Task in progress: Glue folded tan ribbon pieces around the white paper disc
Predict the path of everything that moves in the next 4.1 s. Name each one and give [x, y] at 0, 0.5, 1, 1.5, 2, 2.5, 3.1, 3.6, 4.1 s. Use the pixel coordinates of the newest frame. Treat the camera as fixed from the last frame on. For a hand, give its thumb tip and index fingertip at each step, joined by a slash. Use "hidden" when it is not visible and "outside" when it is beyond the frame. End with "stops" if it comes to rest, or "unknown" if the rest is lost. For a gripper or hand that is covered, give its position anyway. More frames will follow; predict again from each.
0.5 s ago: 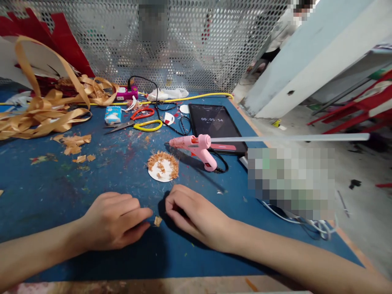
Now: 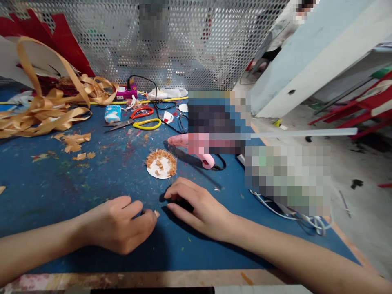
small tan ribbon piece: [156, 214] [169, 187] [170, 188] [171, 195] [170, 203] [170, 205] [169, 201] [167, 207] [171, 221]
left hand: [147, 225]/[153, 218] [164, 184]/[164, 192] [165, 191]/[167, 194] [165, 195]/[165, 201] [163, 201]/[165, 206] [163, 201]/[165, 208] [159, 198]/[161, 205] [162, 200]/[163, 207] [166, 221]/[166, 225]
right hand: [170, 204]/[167, 203] [168, 199]/[168, 193] [168, 191]/[172, 194] [171, 196]/[174, 200] [175, 203]/[175, 211] [174, 206]/[173, 214] [176, 200]/[180, 201] [166, 206]/[171, 205] [170, 225]/[177, 220]

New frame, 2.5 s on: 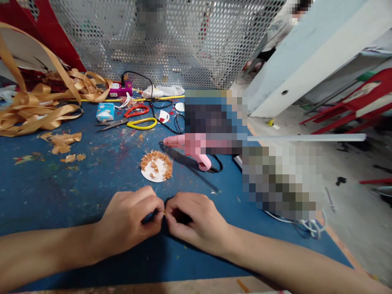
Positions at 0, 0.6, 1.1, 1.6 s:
small tan ribbon piece: [165, 212] [163, 208] [162, 214] [165, 230]
left hand: [158, 208]/[159, 215] [153, 204]/[155, 211] [156, 206]/[158, 214] [161, 229]/[160, 233]
right hand: [169, 213]/[168, 222] [171, 207]/[176, 208] [161, 214]/[166, 212] [164, 237]/[172, 229]

